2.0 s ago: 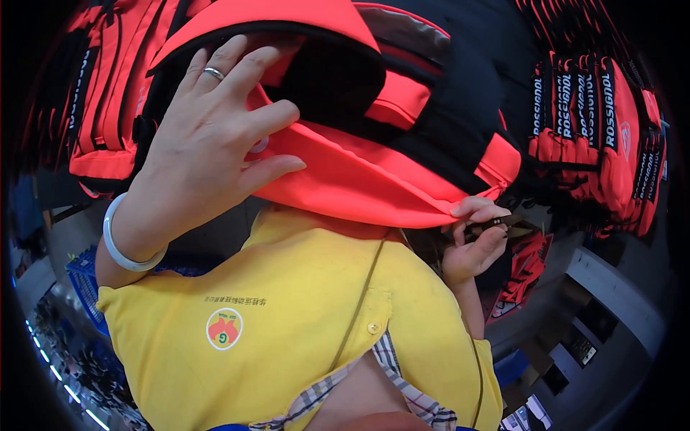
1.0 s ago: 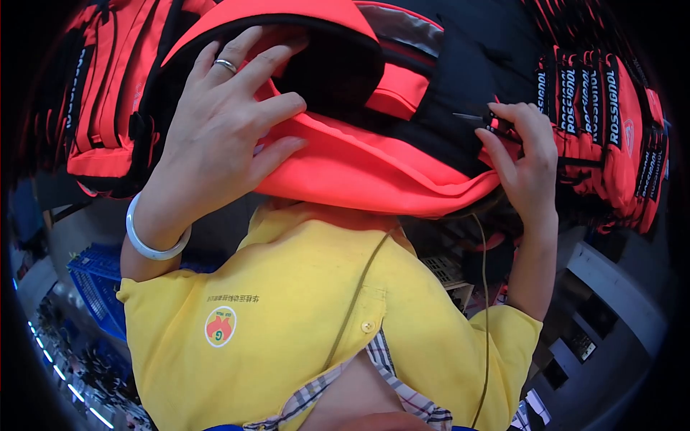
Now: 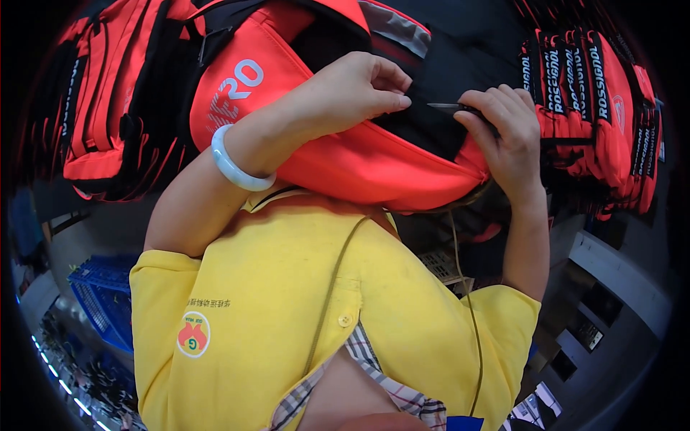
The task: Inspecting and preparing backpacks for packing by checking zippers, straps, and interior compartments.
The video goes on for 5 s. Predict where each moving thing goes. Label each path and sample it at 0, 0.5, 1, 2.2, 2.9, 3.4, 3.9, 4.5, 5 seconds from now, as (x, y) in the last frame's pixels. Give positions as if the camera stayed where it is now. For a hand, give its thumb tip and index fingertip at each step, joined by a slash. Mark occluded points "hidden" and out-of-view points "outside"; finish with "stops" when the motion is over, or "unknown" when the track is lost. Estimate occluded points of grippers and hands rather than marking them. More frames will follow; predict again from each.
red and black HERO backpack: (345, 119) (335, 126) (344, 127) (335, 85) (329, 98) (330, 110) (318, 109) (322, 116) (321, 115)
small black thread snips: (458, 109) (446, 106) (451, 108) (360, 129) hidden hidden hidden hidden hidden
left hand: (405, 103)/(404, 89) (407, 104)/(410, 98) (421, 110)/(413, 95) (227, 117)/(223, 114) (338, 35)/(337, 19) (295, 113)/(308, 89) (283, 145)/(293, 120) (302, 164)/(308, 141) (300, 137)/(301, 125)
right hand: (460, 115)/(471, 102) (449, 112)/(461, 94) (450, 113)/(466, 101) (375, 127)/(354, 128) (388, 152)/(417, 116) (384, 169)/(391, 130) (359, 128)/(360, 120) (387, 113)/(388, 116) (369, 15)/(371, 11)

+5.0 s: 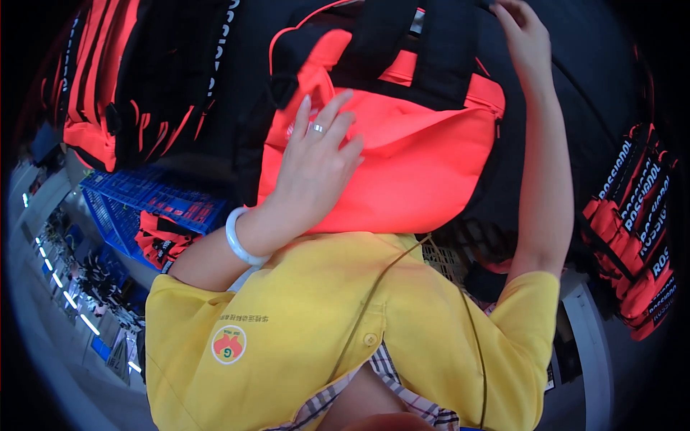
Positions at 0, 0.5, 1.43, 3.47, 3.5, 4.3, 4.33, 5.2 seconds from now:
red and black HERO backpack: (383, 129) (374, 117) (419, 27) (375, 126) (370, 124) (376, 142) (373, 140) (349, 169)
small black thread snips: hidden hidden hidden hidden hidden (505, 307) (496, 315) (463, 299)
left hand: (347, 155)/(352, 139) outside (282, 157)/(292, 149) (331, 139)/(405, 158) (334, 137)/(406, 161) (376, 164)/(408, 203) (375, 165)/(409, 202) (375, 211)/(424, 224)

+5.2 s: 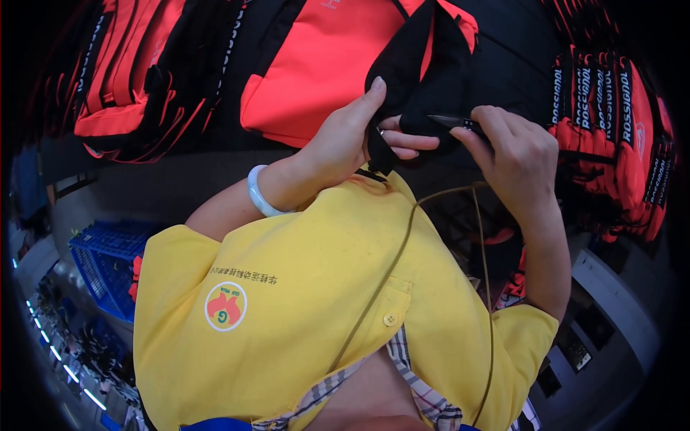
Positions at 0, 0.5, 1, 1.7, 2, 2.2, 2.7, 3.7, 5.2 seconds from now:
red and black HERO backpack: (356, 65) (355, 67) (354, 67) (351, 58) (350, 56) (349, 56) (350, 55) (340, 61) (344, 64)
small black thread snips: (459, 123) (463, 127) (474, 129) (495, 127) (504, 127) (500, 136) (484, 136) (437, 69) (494, 164)
left hand: (378, 74)/(412, 107) (381, 77)/(414, 109) (377, 76)/(410, 109) (377, 74)/(408, 107) (377, 71)/(404, 108) (372, 71)/(405, 101) (353, 63)/(401, 76) (373, 60)/(410, 67) (355, 88)/(385, 94)
right hand: (460, 131)/(486, 126) (463, 133)/(486, 125) (472, 132)/(495, 127) (509, 115)/(475, 135) (478, 118)/(490, 129) (462, 122)/(482, 131) (452, 124)/(471, 134) (430, 72)/(461, 71) (527, 129)/(467, 130)

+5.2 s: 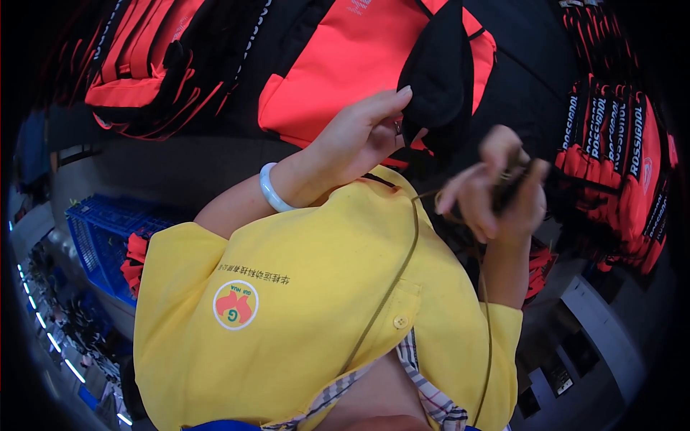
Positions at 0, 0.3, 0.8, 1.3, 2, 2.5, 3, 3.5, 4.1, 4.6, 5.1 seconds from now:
red and black HERO backpack: (375, 65) (379, 64) (379, 61) (385, 63) (396, 71) (417, 80) (415, 81) (411, 84) (412, 91) (407, 83) (414, 82)
small black thread snips: (511, 183) (465, 132) (475, 136) (482, 140) (490, 153) (510, 186) (500, 133) (522, 155) (512, 155) (544, 220) (512, 171)
left hand: (382, 90)/(412, 100) (405, 86)/(422, 102) (395, 93)/(427, 103) (371, 92)/(406, 102) (438, 121)/(451, 136) (473, 111)/(485, 121) (455, 111)/(469, 135) (461, 120)/(480, 139) (463, 144)/(464, 155) (462, 142)/(457, 158) (456, 137)/(457, 155)
right hand: (547, 153)/(490, 146) (501, 137)/(470, 112) (479, 144)/(458, 116) (445, 128)/(468, 141) (464, 151)/(480, 168) (522, 179)/(504, 175) (491, 138)/(503, 134) (503, 152)/(509, 146) (479, 149)/(484, 133) (524, 202)/(512, 209) (488, 161)/(486, 166)

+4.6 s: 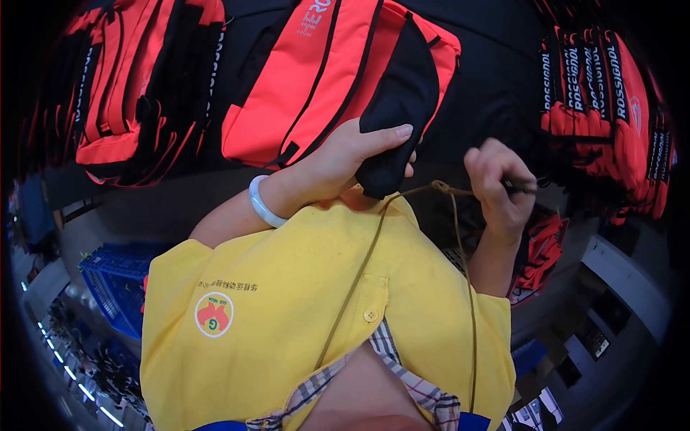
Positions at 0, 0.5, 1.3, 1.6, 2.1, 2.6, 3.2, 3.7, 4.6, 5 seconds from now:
red and black HERO backpack: (343, 86) (353, 82) (348, 82) (346, 83) (350, 85) (355, 88) (348, 85) (357, 83) stops
small black thread snips: (517, 187) (470, 144) (469, 150) (466, 160) (439, 135) (473, 147) (448, 136) (471, 155) (448, 176) hidden
left hand: (411, 128)/(414, 146) (405, 125)/(414, 142) (408, 132)/(417, 147) (399, 122)/(413, 138) (408, 132)/(413, 146) (412, 136)/(412, 151) (411, 149)/(398, 139) (406, 91)/(418, 91) (393, 117)/(395, 107) (380, 114)/(392, 98)
right hand: (490, 173)/(481, 184) (440, 140)/(442, 145) (443, 150)/(444, 155) (492, 173)/(454, 165) (430, 141)/(447, 136) (458, 147)/(467, 139) (428, 130)/(430, 131) (455, 150)/(457, 154) (439, 174)/(423, 170) (442, 180)/(455, 169)

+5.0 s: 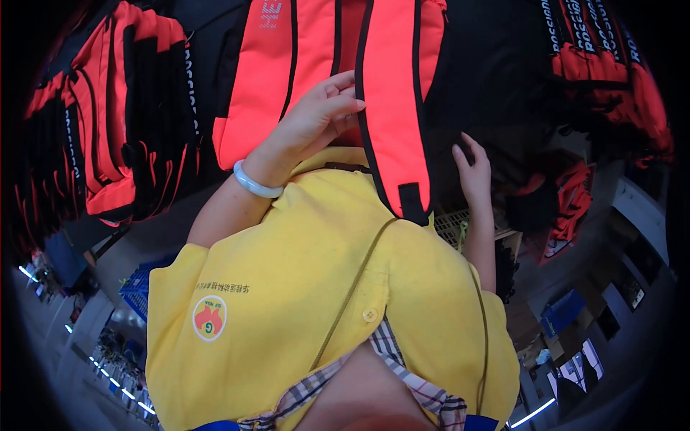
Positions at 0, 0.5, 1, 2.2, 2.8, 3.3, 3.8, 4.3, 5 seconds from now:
red and black HERO backpack: (332, 73) (316, 59) (320, 61) (340, 41) (342, 43) (336, 42) (327, 41) (328, 43) (312, 57)
left hand: (364, 97)/(375, 73) (218, 5)/(236, 1) (271, 124)/(261, 104) (335, 70)/(333, 66) (320, 105)/(322, 98) (392, 73)/(394, 64) (387, 76)/(392, 60) (364, 91)/(374, 35) (363, 105)/(380, 46)
right hand: (455, 147)/(467, 132) (430, 29)/(452, 9) (394, 117)/(386, 122) (411, 92)/(433, 63) (439, 131)/(444, 115) (479, 49)/(464, 47) (420, 37)/(421, 50) outside (385, 92)/(375, 79)

